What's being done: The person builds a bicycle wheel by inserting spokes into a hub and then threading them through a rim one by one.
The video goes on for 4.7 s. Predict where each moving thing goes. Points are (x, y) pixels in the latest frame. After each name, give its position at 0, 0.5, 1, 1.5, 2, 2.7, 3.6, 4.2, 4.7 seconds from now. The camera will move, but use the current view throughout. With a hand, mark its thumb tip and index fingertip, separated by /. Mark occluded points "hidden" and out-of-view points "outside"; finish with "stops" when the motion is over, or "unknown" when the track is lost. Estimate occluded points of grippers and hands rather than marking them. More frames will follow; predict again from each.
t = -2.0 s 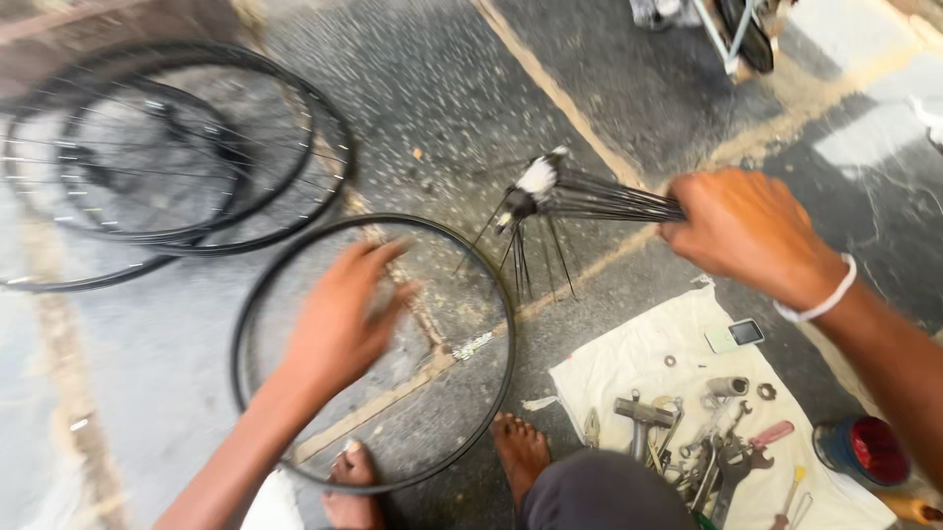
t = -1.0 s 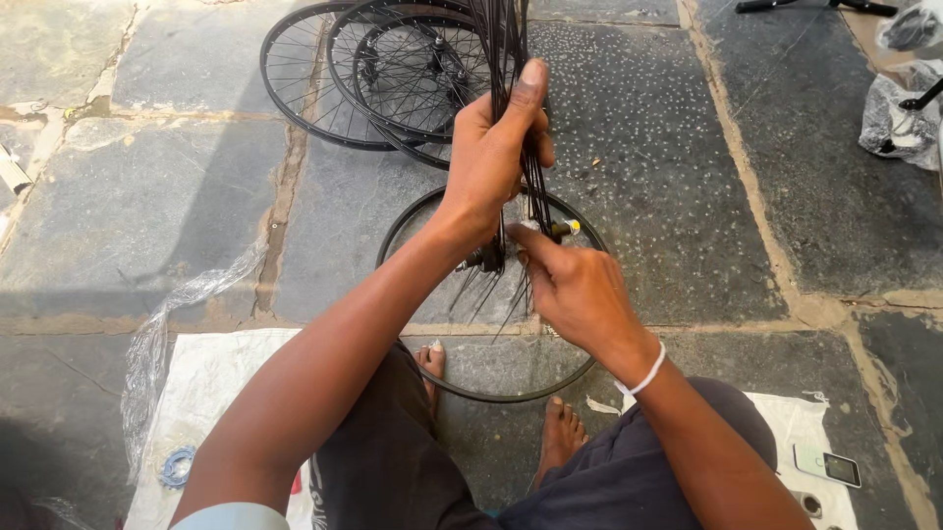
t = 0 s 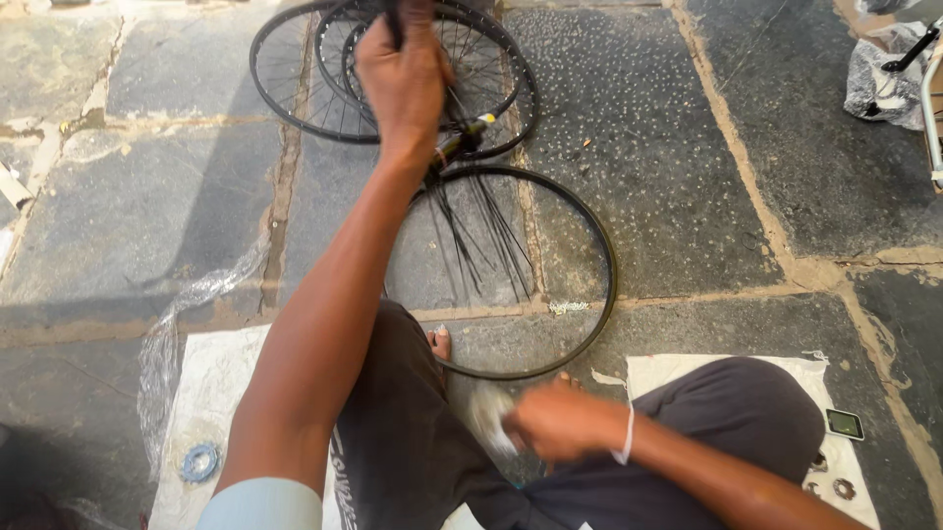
black wheel hub with spokes: (457, 144) (488, 202) (511, 237) (539, 242) (528, 227) (492, 189) (443, 184) (525, 193) (536, 217)
small piece of bubble wrap: (491, 417) (572, 282) (572, 282) (572, 282) (572, 282) (572, 282) (708, 220) (765, 243) (765, 243)
left hand: (411, 3)/(433, 67) (501, 53)/(505, 105) (506, 54)/(500, 111) (558, 86)/(548, 143) (537, 76)/(530, 134) (465, 49)/(476, 108) (390, 69)/(421, 113) (471, 50)/(505, 112) (532, 81)/(545, 135)
right hand: (531, 430)/(518, 429) (508, 181)/(520, 123) (532, 148)/(535, 173) (542, 173)/(551, 194) (578, 142)/(570, 170) (578, 298)/(548, 280) (717, 207)/(732, 195) (554, 230)/(538, 213) (578, 191)/(568, 204)

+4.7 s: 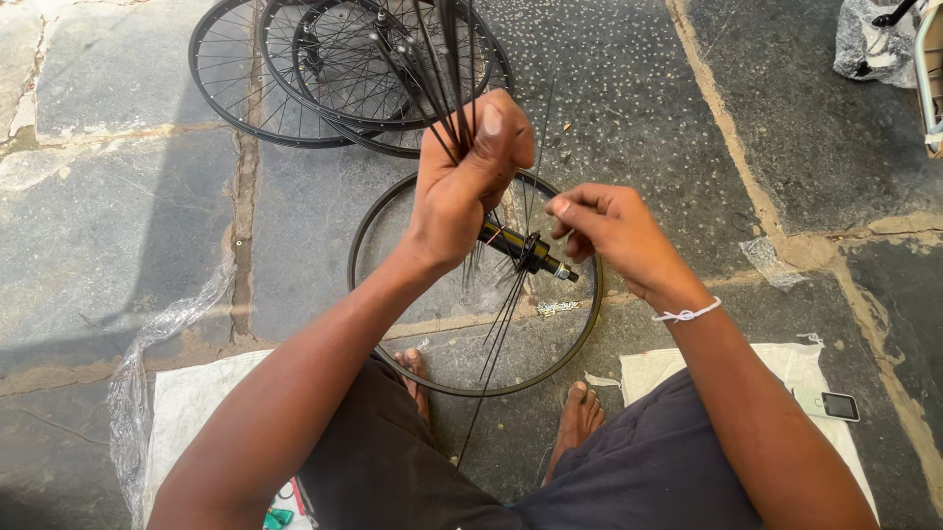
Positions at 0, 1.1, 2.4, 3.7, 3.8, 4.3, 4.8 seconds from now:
black wheel hub with spokes: (513, 246) (487, 228) (497, 244) (485, 256) (486, 256) (507, 253) (505, 252)
left hand: (491, 114)/(514, 165) (439, 76)/(479, 138) (467, 72)/(493, 137) (458, 59)/(479, 122) (472, 68)/(474, 119) (489, 88)/(502, 144) (504, 152)/(489, 175)
right hand: (557, 205)/(548, 217) (535, 229)/(528, 222) (535, 175)/(521, 176) (515, 151)/(503, 214) (526, 144)/(514, 206) (543, 145)/(517, 206) (560, 129)/(538, 200)

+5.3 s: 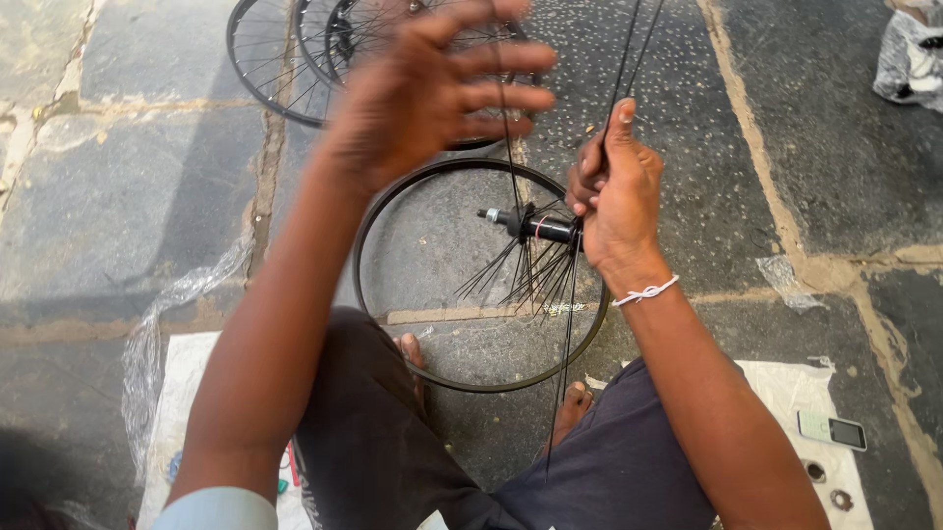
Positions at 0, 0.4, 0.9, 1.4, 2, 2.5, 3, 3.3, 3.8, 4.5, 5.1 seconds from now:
black wheel hub with spokes: (548, 228) (680, 227) (732, 242) (706, 257) (664, 263) (590, 262) (554, 274) (550, 280) (526, 293) (506, 302) (505, 300)
bare black wheel rim: (482, 274) (482, 274) (438, 213) (414, 242) (412, 210) (422, 218) (437, 221) (434, 221) (422, 241) (425, 245) (435, 245)
left hand: (385, 60)/(466, 54) (335, 260)/(339, 275) (363, 133)/(355, 170) (396, 222)/(412, 233) (359, 130)/(416, 160) (451, 194)/(427, 198) (481, 205)/(458, 204) (473, 202)/(450, 203) (445, 201)/(418, 186) (454, 219)/(441, 192) (466, 240)/(456, 219)
right hand: (639, 109)/(602, 173) (858, 140)/(772, 197) (899, 164)/(814, 222) (854, 177)/(790, 230) (796, 152)/(742, 219) (658, 158)/(632, 205) (597, 181)/(585, 224) (577, 190)/(569, 233) (524, 205)/(531, 248) (498, 223)/(504, 262) (500, 226)/(506, 267)

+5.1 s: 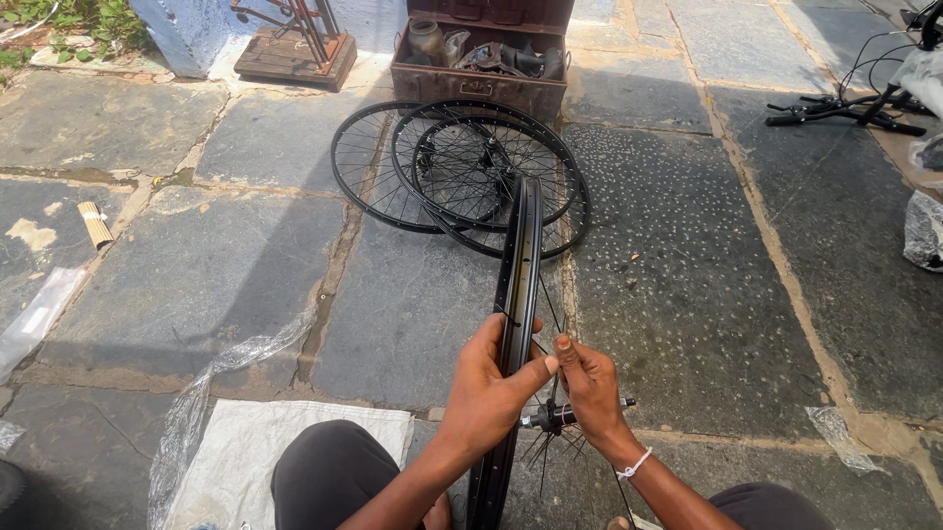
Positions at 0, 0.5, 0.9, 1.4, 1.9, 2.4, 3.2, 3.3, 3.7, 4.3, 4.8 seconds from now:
black wheel hub with spokes: (563, 417) (555, 408) (591, 407) (597, 363) (577, 352) (572, 375) (579, 380) (576, 384) (506, 396) (506, 410) (503, 414)
bare black wheel rim: (507, 353) (524, 371) (561, 359) (576, 342) (555, 330) (545, 352) (542, 368) (541, 373) (540, 393) (549, 407) (546, 406)
left hand: (550, 358)/(538, 335) (562, 349)/(579, 369) (582, 373)/(584, 405) (592, 377)/(595, 396) (570, 361)/(567, 397) (567, 369)/(564, 398) (573, 367)/(564, 397) (575, 365)/(566, 395) (597, 388)/(585, 406) (629, 427)/(623, 433) (631, 429)/(627, 430)
right hand: (565, 343)/(564, 382) (570, 341)/(559, 375) (648, 323)/(634, 345) (605, 436)/(625, 416) (603, 446)/(607, 430) (657, 441)/(647, 446) (605, 416)/(617, 422) (623, 359)/(630, 370) (609, 243)/(599, 231) (618, 276)/(665, 280) (636, 278)/(677, 284)

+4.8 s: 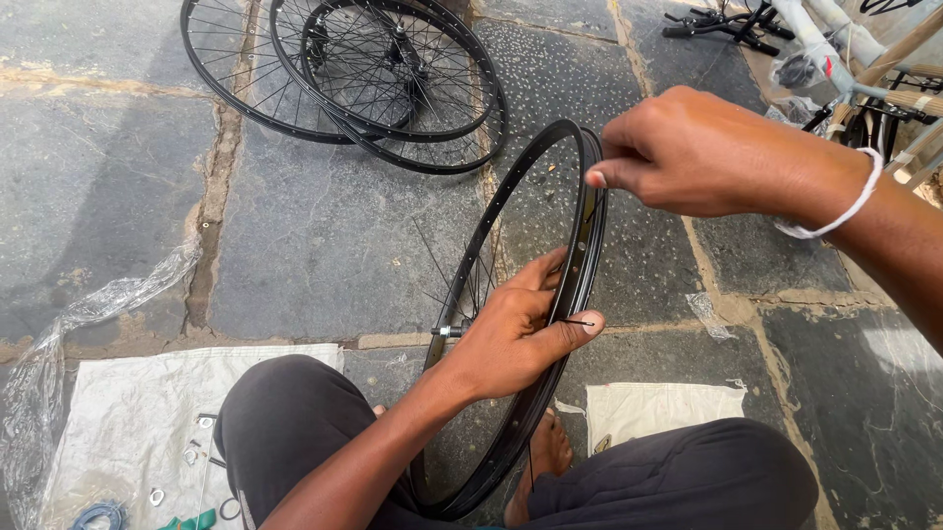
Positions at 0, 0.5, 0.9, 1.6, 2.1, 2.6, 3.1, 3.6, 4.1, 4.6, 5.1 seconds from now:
black wheel hub with spokes: (461, 331) (462, 333) (461, 332) (465, 332) (458, 328) (458, 308) (465, 307) (466, 309) stops
bare black wheel rim: (505, 318) (508, 317) (509, 316) (513, 317) (509, 313) (507, 303) (515, 301) (515, 304) stops
silver spoke nipple: hidden hidden hidden hidden (601, 167) (598, 125) (605, 127) (613, 131) (617, 137) (615, 139) hidden
silver spoke nipple: hidden hidden hidden hidden hidden (609, 238) (620, 242) (617, 254) (614, 264) (611, 273) (614, 253)
left hand: (596, 329)/(582, 330) (593, 326)/(577, 335) (593, 328)/(578, 334) (595, 330)/(578, 338) (588, 310)/(569, 322) (602, 259)/(589, 271) (614, 259)/(598, 276) (617, 267)/(601, 284) (619, 273)/(608, 279) (614, 275)/(606, 284) (611, 273)/(589, 292)
right hand: (593, 179)/(629, 183) (583, 181)/(622, 182) (587, 173)/(633, 172) (577, 192)/(605, 179) (630, 234)/(670, 250) (625, 232)/(610, 219) (645, 250)/(603, 221) (632, 267)/(676, 249) (614, 268)/(658, 253) (615, 266)/(657, 251) (599, 142)/(617, 133)

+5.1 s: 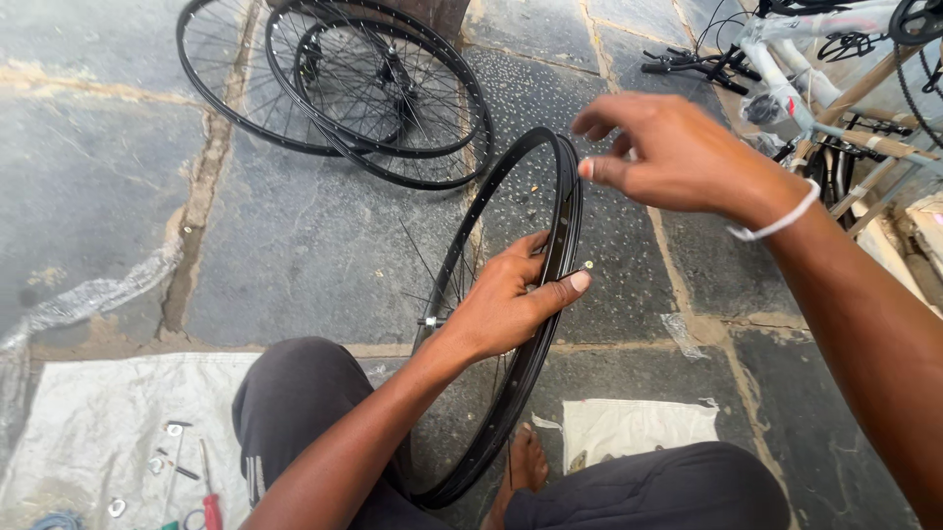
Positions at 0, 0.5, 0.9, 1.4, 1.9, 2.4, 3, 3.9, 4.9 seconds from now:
black wheel hub with spokes: (443, 321) (473, 319) (494, 285) (442, 269) (444, 269) (439, 268) (464, 280) (472, 273) (484, 266)
bare black wheel rim: (491, 317) (479, 302) (483, 259) (477, 247) (474, 243) (475, 241) (476, 246) (477, 252) (493, 259)
silver spoke nipple: (588, 265) (539, 222) (498, 185) (479, 150) (475, 147) (470, 143) (476, 155) (484, 169) (505, 162)
left hand: (584, 283)/(564, 302) (545, 255)/(521, 283) (515, 255)/(469, 243) (476, 318)/(450, 291) (468, 314)/(445, 284) (467, 306)/(442, 278) (479, 312)/(458, 257) (484, 315)/(467, 274) (455, 274)/(472, 273)
right hand: (573, 159)/(591, 152) (552, 228)/(561, 248) (448, 341)/(453, 319) (416, 291)/(419, 303) (424, 299)/(425, 308) (418, 285)/(420, 297) (460, 283)/(444, 279) (445, 285)/(431, 280) (445, 306)/(429, 311)

